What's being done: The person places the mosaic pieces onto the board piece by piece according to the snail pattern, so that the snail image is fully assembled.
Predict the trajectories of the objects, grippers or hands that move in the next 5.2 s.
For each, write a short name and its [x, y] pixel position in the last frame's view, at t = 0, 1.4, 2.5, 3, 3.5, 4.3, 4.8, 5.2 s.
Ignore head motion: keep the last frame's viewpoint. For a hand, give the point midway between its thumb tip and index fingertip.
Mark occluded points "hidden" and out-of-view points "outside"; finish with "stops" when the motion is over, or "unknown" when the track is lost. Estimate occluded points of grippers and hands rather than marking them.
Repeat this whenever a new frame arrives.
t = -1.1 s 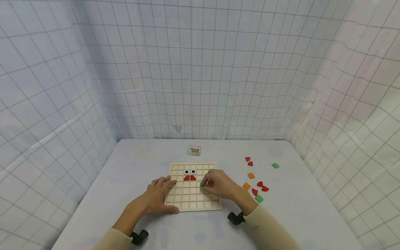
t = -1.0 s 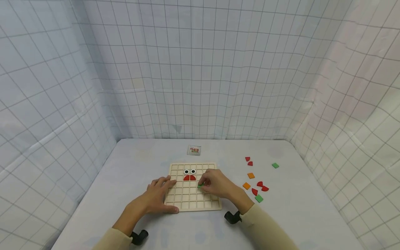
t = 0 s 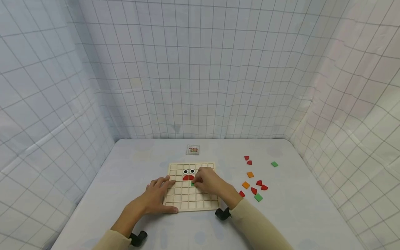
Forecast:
red quarter-circle tile: [242, 194] [242, 194] [242, 194] [242, 194] [241, 194] [240, 193] [234, 191] [226, 190]
right hand: [187, 184] [188, 185] [224, 189] [235, 195] [232, 197] [232, 197] [226, 194] [219, 192]

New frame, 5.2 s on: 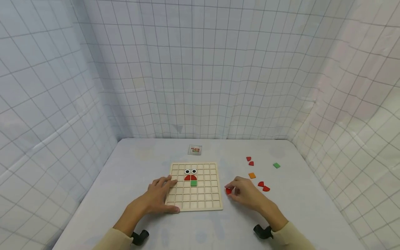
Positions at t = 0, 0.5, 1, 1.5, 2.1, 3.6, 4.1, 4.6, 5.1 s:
red quarter-circle tile: [229, 191] [215, 192] [200, 192] [195, 191] stops
right hand: [221, 192] [208, 193] [193, 193] [189, 193] [187, 192] [187, 191] [194, 190] [220, 194] [243, 198]

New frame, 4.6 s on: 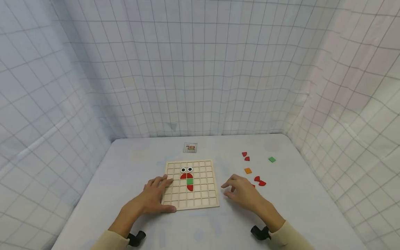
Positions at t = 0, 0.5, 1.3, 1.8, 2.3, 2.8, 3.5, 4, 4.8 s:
green square tile: [254, 194] [254, 194] [253, 195] [253, 196] [252, 195] [248, 193] [229, 189] [216, 189] [199, 189]
right hand: [217, 191] [239, 194] [246, 198] [246, 198] [245, 197] [242, 195] [224, 190] [209, 190] [193, 191]

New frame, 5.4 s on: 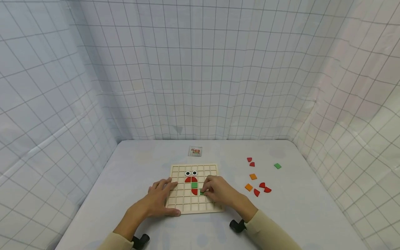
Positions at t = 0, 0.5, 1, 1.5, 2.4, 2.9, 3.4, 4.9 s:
green square tile: [277, 166] [277, 166] [277, 166] [277, 166] [277, 166] [277, 166] [277, 166] [269, 170]
right hand: [196, 193] [194, 193] [196, 193] [208, 188] [255, 167] [269, 165] [270, 167] [262, 171]

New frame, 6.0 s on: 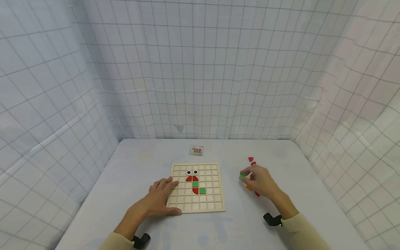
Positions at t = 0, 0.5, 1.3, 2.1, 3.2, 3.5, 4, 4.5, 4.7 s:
green square tile: [242, 176] [228, 183] [212, 192] stops
right hand: [235, 178] [221, 186] [206, 193] [203, 192] [226, 190] [242, 188] [248, 194] stops

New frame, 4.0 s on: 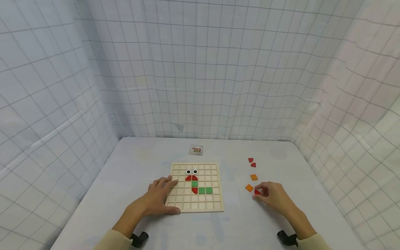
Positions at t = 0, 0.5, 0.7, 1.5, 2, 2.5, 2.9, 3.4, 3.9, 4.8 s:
red quarter-circle tile: [257, 192] [257, 191] [256, 191] [256, 188] [251, 184] [241, 184] [229, 184] [218, 187] [216, 188] [215, 190]
right hand: [247, 194] [248, 194] [247, 194] [247, 189] [243, 186] [234, 184] [222, 183] [211, 186] [209, 187] [209, 189]

